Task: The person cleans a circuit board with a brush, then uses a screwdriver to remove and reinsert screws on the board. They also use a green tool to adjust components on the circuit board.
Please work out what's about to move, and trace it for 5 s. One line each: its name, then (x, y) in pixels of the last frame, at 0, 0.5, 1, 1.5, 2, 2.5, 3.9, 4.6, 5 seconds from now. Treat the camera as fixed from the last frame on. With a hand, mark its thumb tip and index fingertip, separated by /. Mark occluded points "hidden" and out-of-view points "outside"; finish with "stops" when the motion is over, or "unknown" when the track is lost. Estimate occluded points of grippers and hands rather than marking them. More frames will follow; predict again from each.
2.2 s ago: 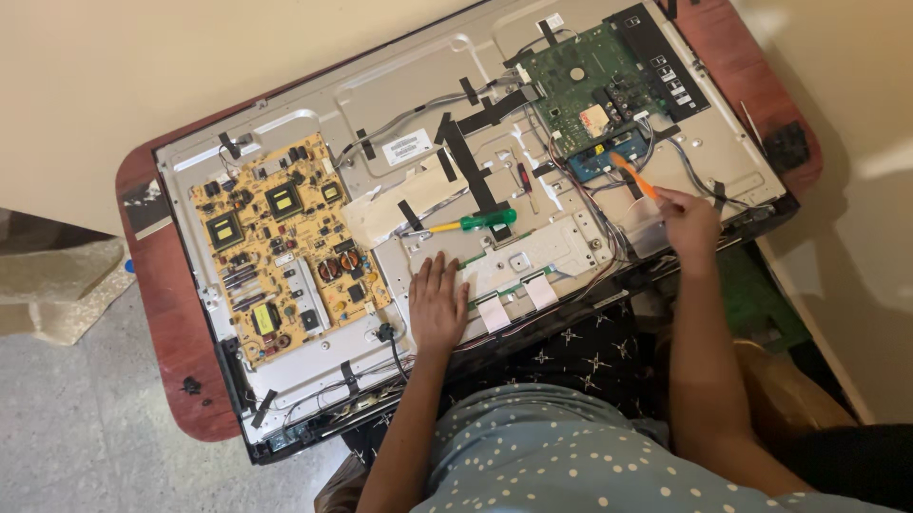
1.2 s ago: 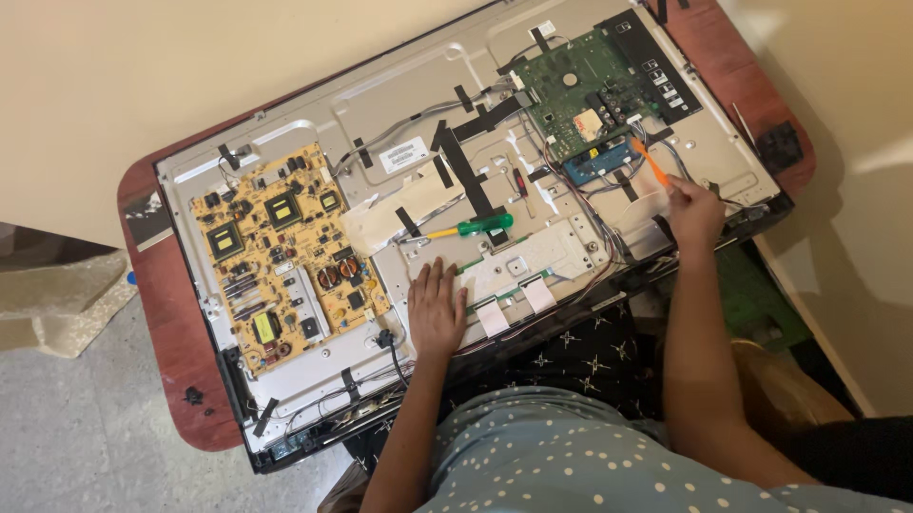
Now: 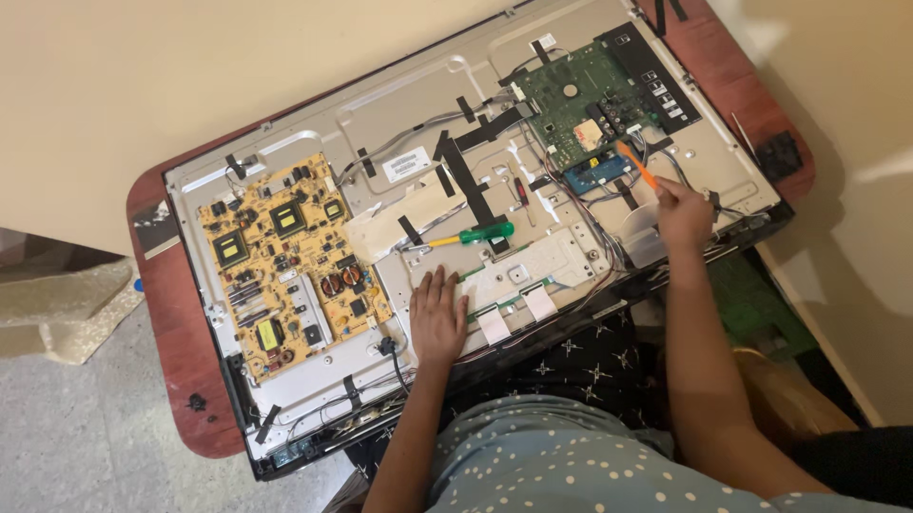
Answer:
orange toothbrush: (645, 172) (635, 177) (630, 178) (620, 180) (601, 181) (608, 155) (634, 148) (641, 162) (631, 136)
right hand: (655, 189)/(657, 177) (647, 195)/(649, 184) (645, 195)/(648, 183) (636, 199)/(637, 187) (616, 196)/(616, 184) (622, 172)/(617, 156) (649, 162)/(648, 149) (662, 179)/(661, 168) (642, 146)/(641, 134)

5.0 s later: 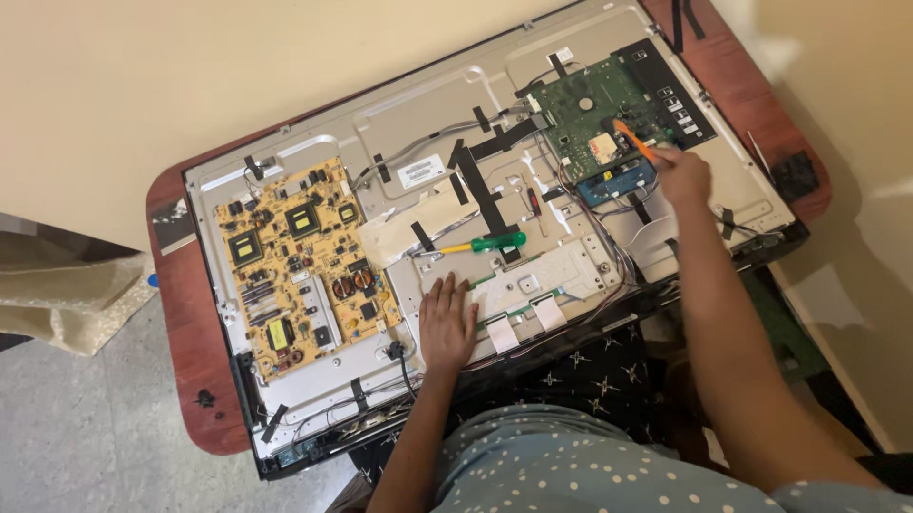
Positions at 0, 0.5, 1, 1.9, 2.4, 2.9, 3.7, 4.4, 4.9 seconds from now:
right hand: (654, 159)/(653, 147) (665, 177)/(664, 165) (661, 172)/(662, 160) (660, 172)/(658, 156) (666, 169)/(665, 153) (668, 170)/(666, 157) (673, 170)/(673, 156) (667, 165)/(668, 152) (674, 156)/(669, 145)

